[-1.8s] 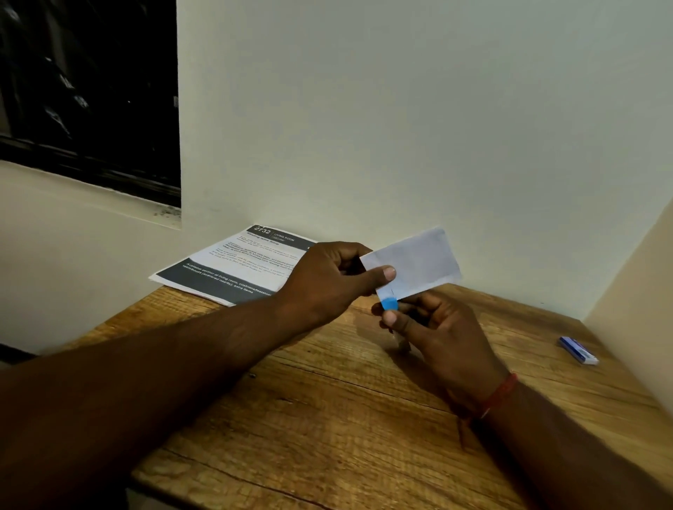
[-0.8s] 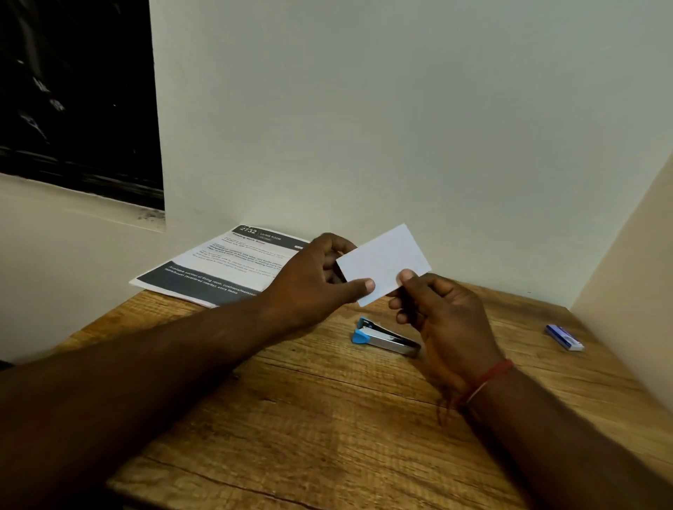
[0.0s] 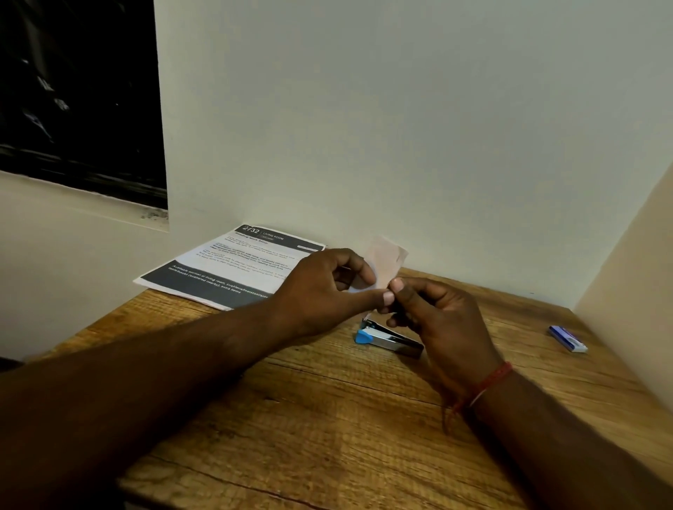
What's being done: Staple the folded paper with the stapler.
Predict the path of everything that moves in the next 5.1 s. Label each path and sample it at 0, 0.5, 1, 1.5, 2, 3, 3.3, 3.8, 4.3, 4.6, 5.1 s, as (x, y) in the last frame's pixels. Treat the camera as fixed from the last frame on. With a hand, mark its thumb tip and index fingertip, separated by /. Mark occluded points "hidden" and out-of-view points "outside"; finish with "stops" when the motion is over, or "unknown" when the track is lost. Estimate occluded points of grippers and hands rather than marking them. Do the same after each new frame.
folded white paper: (379, 269) (385, 264) (389, 285) (383, 280) (377, 289) (392, 281) (398, 282) (401, 277) (393, 273) (389, 275) (392, 283)
left hand: (389, 299)/(369, 283) (392, 293)/(373, 282) (397, 289)/(383, 279) (384, 274)/(382, 272) (381, 274)/(376, 281) (390, 280)/(390, 280) (384, 287)/(391, 282) (386, 297)/(388, 304) (381, 292)/(377, 300) (382, 293)/(375, 298) (380, 303)/(379, 307)
right hand: (400, 283)/(386, 288) (398, 287)/(386, 286) (403, 277)/(389, 274) (377, 291)/(385, 242) (401, 276)/(384, 272) (396, 285)/(393, 291) (399, 285)/(399, 292) (408, 278)/(399, 290) (389, 284)/(384, 297) (389, 293)/(382, 298) (390, 303)/(386, 317)

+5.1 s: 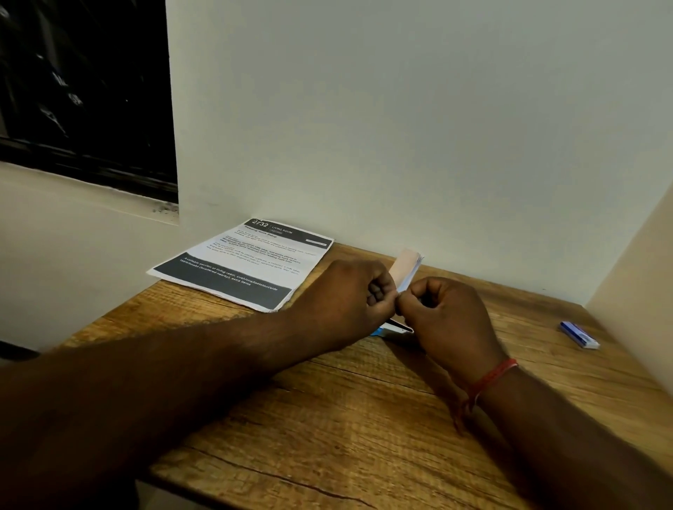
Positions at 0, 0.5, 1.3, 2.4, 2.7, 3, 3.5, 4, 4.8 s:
folded white paper: (403, 276) (409, 270) (405, 267) (398, 271) (395, 270) (394, 269) (404, 267) (399, 267) (275, 265)
blue and silver stapler: (395, 329) (395, 329) (395, 329) (395, 329) (395, 329) (395, 329) (395, 329) (395, 329) (429, 311)
left hand: (391, 295)/(390, 299) (387, 297)/(389, 303) (391, 294)/(388, 298) (378, 260)/(374, 267) (373, 259)/(370, 265) (375, 258)/(371, 266) (375, 266)/(373, 256) (373, 255)/(370, 268) (275, 250)/(255, 257)
right hand: (400, 296)/(397, 310) (412, 282)/(407, 297) (404, 292)/(402, 308) (415, 274)/(408, 291) (435, 264)/(404, 275) (414, 276)/(408, 287) (417, 276)/(420, 275) (423, 273)/(415, 275) (416, 317)/(425, 318)

